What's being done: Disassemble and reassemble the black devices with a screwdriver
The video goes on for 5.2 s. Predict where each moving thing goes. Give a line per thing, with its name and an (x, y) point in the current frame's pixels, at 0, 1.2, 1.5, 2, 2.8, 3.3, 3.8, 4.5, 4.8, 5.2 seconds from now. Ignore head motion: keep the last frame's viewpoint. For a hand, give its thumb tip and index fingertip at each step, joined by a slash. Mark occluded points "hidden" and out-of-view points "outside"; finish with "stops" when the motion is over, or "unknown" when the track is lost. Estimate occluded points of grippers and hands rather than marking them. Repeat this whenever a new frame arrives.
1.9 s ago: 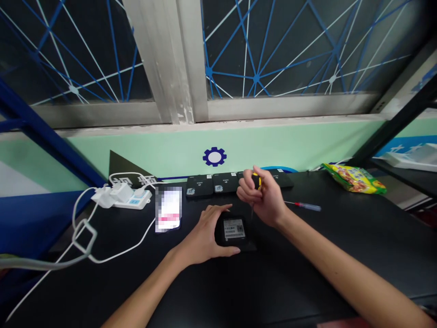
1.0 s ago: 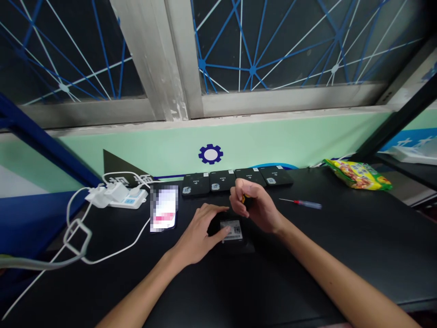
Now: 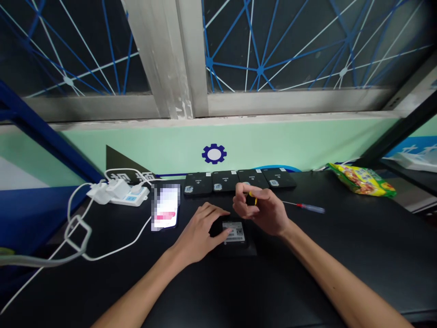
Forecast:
right hand: (249, 188)/(247, 205) (243, 195)/(245, 208) (246, 191)/(243, 193) (253, 179)/(246, 198) (253, 180)/(244, 197) (247, 187)/(243, 204) (252, 188)/(251, 199) (253, 184)/(249, 195) (248, 183)/(245, 201) (253, 188)/(251, 197)

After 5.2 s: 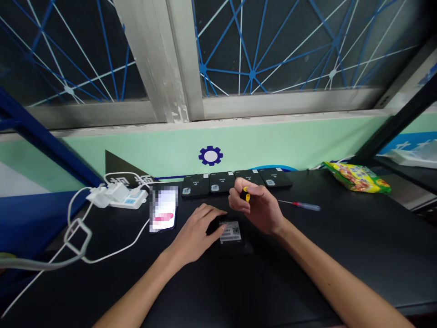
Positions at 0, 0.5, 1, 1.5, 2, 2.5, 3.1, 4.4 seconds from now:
right hand: (245, 187)/(244, 197) (243, 180)/(235, 195) (241, 182)/(237, 203) (241, 184)/(239, 201) (242, 183)/(240, 204) (242, 182)/(237, 201) (246, 180)/(236, 201) (257, 177)/(260, 202)

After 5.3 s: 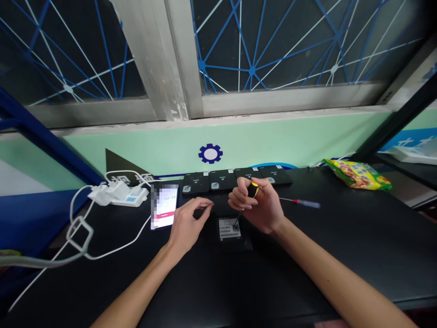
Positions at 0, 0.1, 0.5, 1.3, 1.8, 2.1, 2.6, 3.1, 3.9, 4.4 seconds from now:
yellow and black screwdriver: (249, 198) (248, 198) (248, 198) (249, 197) (248, 197) (249, 197) (244, 194) (246, 192) (245, 197) (239, 199)
left hand: (210, 206)/(214, 205) (209, 205)/(214, 202) (207, 206)/(214, 203) (208, 215)/(217, 201) (210, 215)/(216, 208) (230, 230)/(214, 214) (234, 233)/(226, 213) (228, 233)/(230, 216) stops
right hand: (249, 178)/(250, 197) (249, 178)/(250, 197) (250, 178)/(250, 197) (250, 177)/(250, 196) (250, 178)/(250, 196) (250, 178)/(251, 196) (248, 178)/(249, 198) (248, 176)/(249, 197) (244, 181)/(243, 198) (239, 181)/(241, 193)

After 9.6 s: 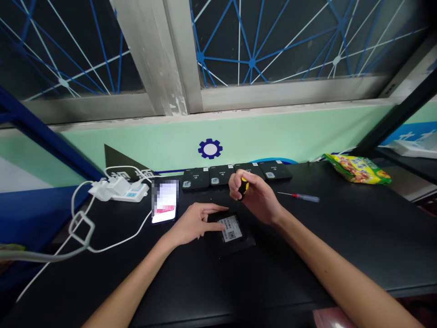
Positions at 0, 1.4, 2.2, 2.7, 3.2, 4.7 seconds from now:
left hand: (227, 227)/(228, 209) (234, 224)/(232, 211) (233, 227)/(231, 213) (233, 226)/(231, 212) (232, 222)/(233, 213) (206, 198)/(209, 194)
right hand: (242, 173)/(240, 187) (248, 168)/(243, 191) (242, 181)/(243, 190) (241, 176)/(239, 197) (252, 173)/(255, 192) (249, 176)/(253, 195)

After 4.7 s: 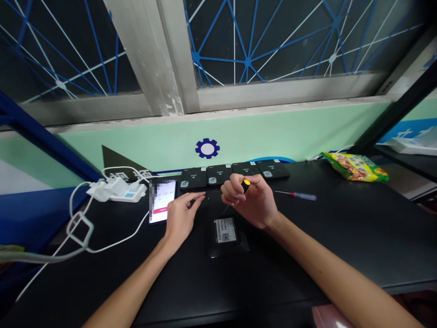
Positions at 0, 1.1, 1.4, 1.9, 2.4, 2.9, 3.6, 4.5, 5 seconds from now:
yellow and black screwdriver: (240, 191) (241, 192) (240, 192) (241, 191) (237, 191) (231, 192) (230, 197) (233, 195) (234, 198)
left hand: (203, 198)/(206, 194) (205, 199)/(207, 192) (207, 198)/(208, 193) (224, 216)/(213, 212) (232, 231)/(224, 201) (231, 230)/(226, 212) (229, 228)/(229, 213) stops
right hand: (244, 176)/(247, 194) (244, 177)/(246, 194) (243, 178)/(245, 194) (242, 175)/(243, 192) (236, 175)/(236, 194) (229, 180)/(229, 194) (229, 180)/(225, 201) (233, 174)/(228, 197) (232, 181)/(234, 198)

